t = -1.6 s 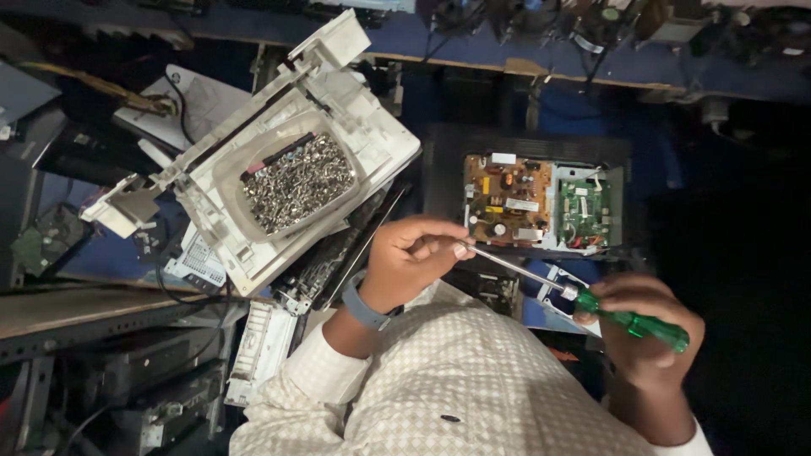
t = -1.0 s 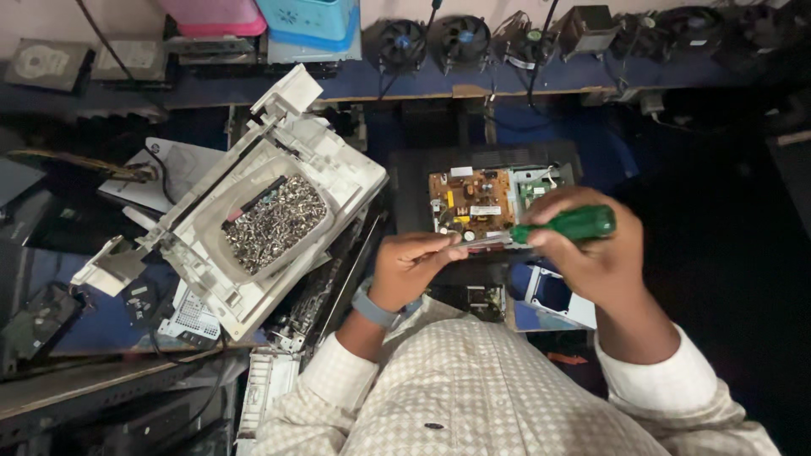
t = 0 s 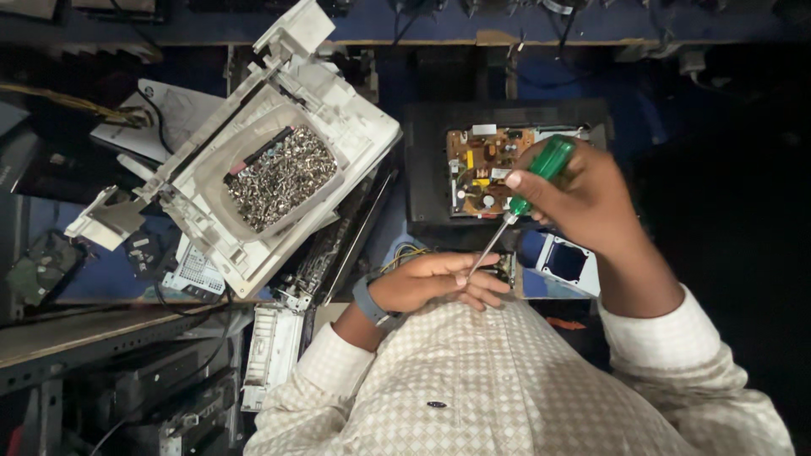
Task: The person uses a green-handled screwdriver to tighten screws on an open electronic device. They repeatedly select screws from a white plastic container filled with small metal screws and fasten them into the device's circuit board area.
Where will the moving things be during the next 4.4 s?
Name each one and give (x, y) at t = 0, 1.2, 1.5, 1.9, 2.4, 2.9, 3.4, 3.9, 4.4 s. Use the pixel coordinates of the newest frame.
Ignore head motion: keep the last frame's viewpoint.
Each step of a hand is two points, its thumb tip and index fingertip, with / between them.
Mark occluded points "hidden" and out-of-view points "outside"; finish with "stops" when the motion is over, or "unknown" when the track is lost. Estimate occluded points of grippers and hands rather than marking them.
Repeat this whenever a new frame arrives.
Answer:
green-handled screwdriver: (518, 206) (469, 108) (471, 107) (472, 108) (479, 104) (483, 104) (486, 104) (478, 116) (482, 112)
small metal screw: (465, 279) (453, 160) (455, 160) (454, 163) (453, 163) (453, 164) (453, 164) (453, 163) hidden
left hand: (463, 278)/(498, 257) (444, 155)/(445, 149) (446, 156)/(446, 148) (450, 160)/(450, 153) (446, 161)/(450, 153) (447, 164)/(452, 154) (447, 164)/(447, 153) (444, 164)/(448, 155) (468, 153)/(462, 137)
right hand: (511, 179)/(516, 178) (452, 120)/(458, 73) (454, 120)/(459, 74) (454, 121)/(459, 76) (463, 116)/(470, 75) (467, 117)/(475, 79) (471, 117)/(478, 81) (450, 134)/(480, 95) (450, 103)/(483, 87)

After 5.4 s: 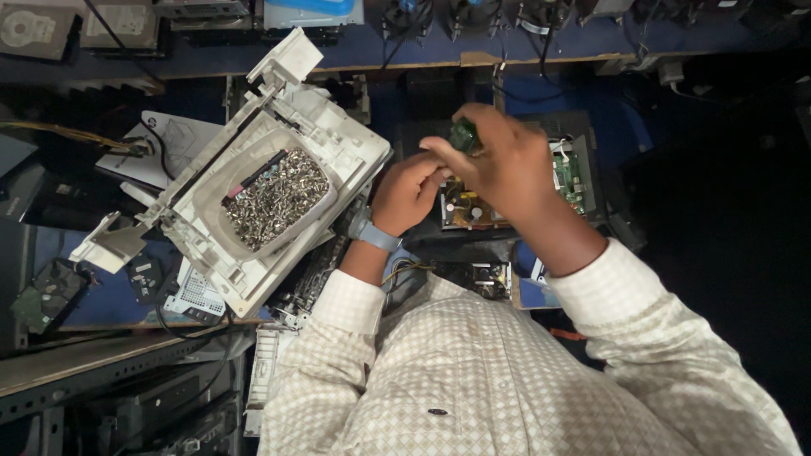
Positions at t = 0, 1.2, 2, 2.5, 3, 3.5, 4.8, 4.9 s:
right hand: (427, 146)/(463, 117) (449, 91)/(451, 135) (449, 128)/(452, 152) (447, 101)/(471, 141) (460, 132)/(445, 115) (460, 133)/(440, 129) (420, 143)/(447, 114) (421, 132)/(463, 120)

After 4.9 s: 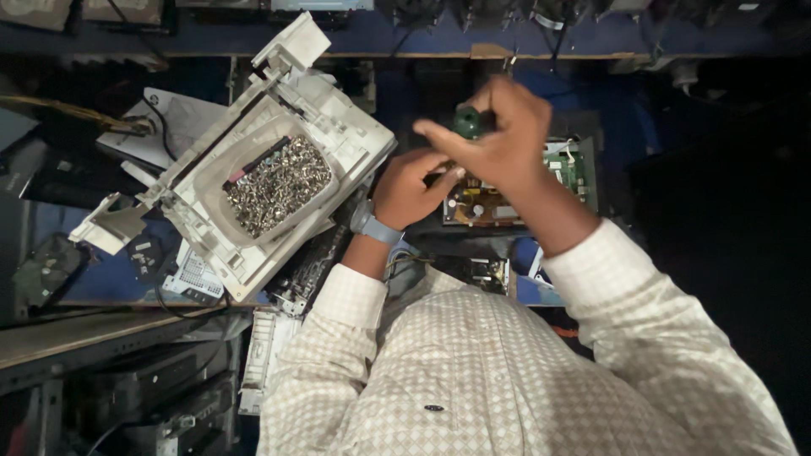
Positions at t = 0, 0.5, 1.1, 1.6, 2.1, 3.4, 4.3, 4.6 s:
green-handled screwdriver: (466, 127) (457, 133) (442, 130) (456, 125) (461, 127) (527, 181) (470, 194) (500, 170)
left hand: (456, 174)/(453, 160) (448, 166)/(451, 163) (450, 162)/(444, 162) (455, 168)/(459, 163) (455, 161)/(447, 163) (447, 192)/(448, 181) stops
right hand: (429, 123)/(473, 114) (443, 148)/(432, 101) (402, 129)/(453, 120) (418, 128)/(446, 155) (417, 107)/(442, 131) (503, 184)/(505, 167) (474, 206)/(458, 181) (484, 200)/(458, 180)

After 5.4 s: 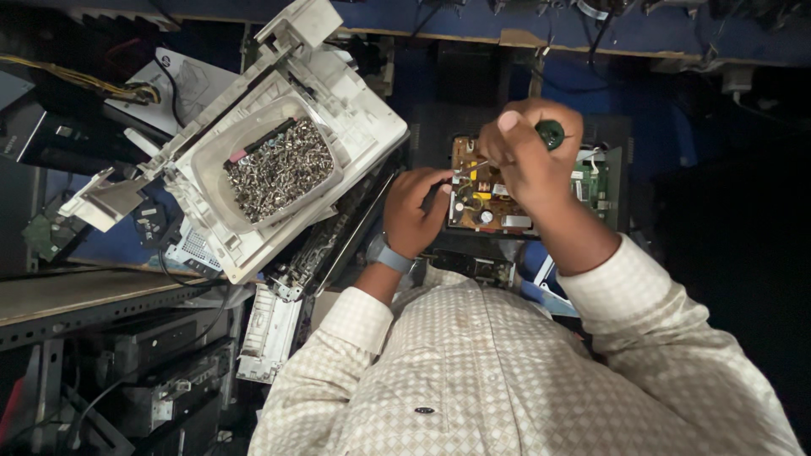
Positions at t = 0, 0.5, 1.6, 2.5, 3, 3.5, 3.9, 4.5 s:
green-handled screwdriver: (526, 144) (495, 147) (476, 139) (452, 140) (439, 144) (391, 178) (358, 230) (434, 157)
left hand: (448, 187)/(451, 174) (454, 188)/(451, 172) (459, 169)/(464, 156) (459, 162)/(460, 141) (457, 160)/(454, 143) (420, 180)/(406, 165) (385, 229)/(372, 215) (444, 182)/(432, 167)
right hand: (509, 116)/(524, 143) (502, 145)/(500, 165) (493, 103)/(496, 153) (491, 151)/(465, 111) (454, 182)/(460, 168) (462, 175)/(454, 166) (465, 176)/(453, 167) (472, 183)/(467, 174)

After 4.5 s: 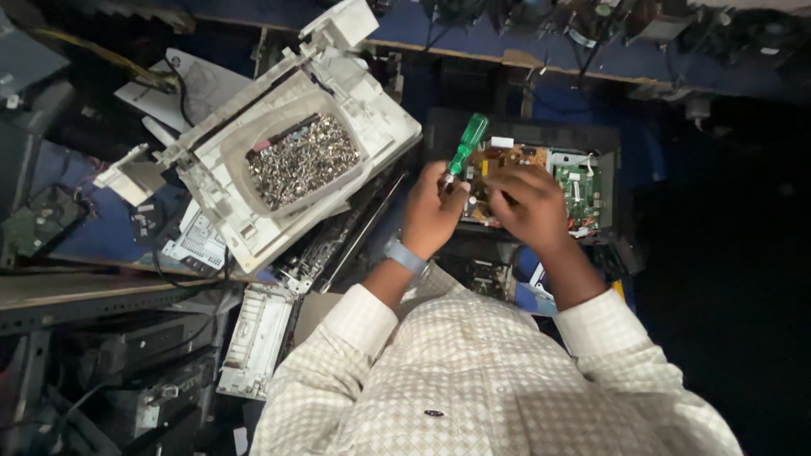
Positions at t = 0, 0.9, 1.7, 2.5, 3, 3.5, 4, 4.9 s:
green-handled screwdriver: (457, 162) (392, 245) (237, 192) (217, 206) (296, 249) (452, 238) (447, 242) (428, 247)
white plastic container of screws: (297, 156) (297, 156) (290, 159) (294, 163) (410, 224) (544, 253) (537, 251) (525, 239)
left hand: (465, 186)/(455, 171) (428, 251)/(429, 242) (253, 184)/(242, 175) (246, 202)/(217, 183) (327, 253)/(311, 210) (478, 251)/(468, 215) (474, 266)/(468, 207) (464, 269)/(436, 205)
right hand: (495, 188)/(492, 178) (426, 248)/(430, 237) (464, 280)/(462, 274) (459, 283)/(458, 280) (533, 284)/(513, 223) (607, 298)/(605, 228) (635, 277)/(606, 214) (604, 282)/(613, 278)

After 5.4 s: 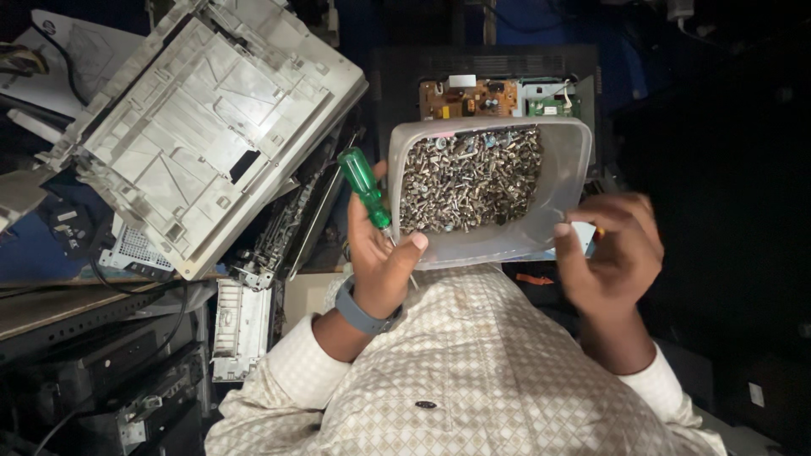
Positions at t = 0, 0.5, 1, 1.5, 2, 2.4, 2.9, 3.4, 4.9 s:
green-handled screwdriver: (380, 218) (381, 216) (378, 215) (380, 216) (379, 217) (380, 217) (368, 216) (182, 233) (168, 231)
white plastic container of screws: (487, 190) (481, 184) (478, 184) (484, 195) (481, 196) (482, 197) (471, 193) (232, 149) (203, 149)
small metal screw: hidden hidden hidden (529, 184) (536, 197) (529, 215) (509, 250) (497, 227) (489, 212)
left hand: (420, 233)/(382, 165) (421, 232)/(382, 167) (419, 232)/(381, 165) (420, 233)/(382, 167) (419, 232)/(384, 168) (419, 235)/(385, 170) (403, 228)/(375, 170) (199, 220)/(150, 189) (178, 209)/(166, 212)
right hand: (556, 222)/(572, 214) (458, 230)/(461, 213) (448, 217)/(452, 207) (538, 187)/(524, 193) (551, 198)/(539, 208) (541, 216)/(531, 222) (518, 254)/(517, 244) (511, 220)/(518, 210) (500, 213)/(491, 204)

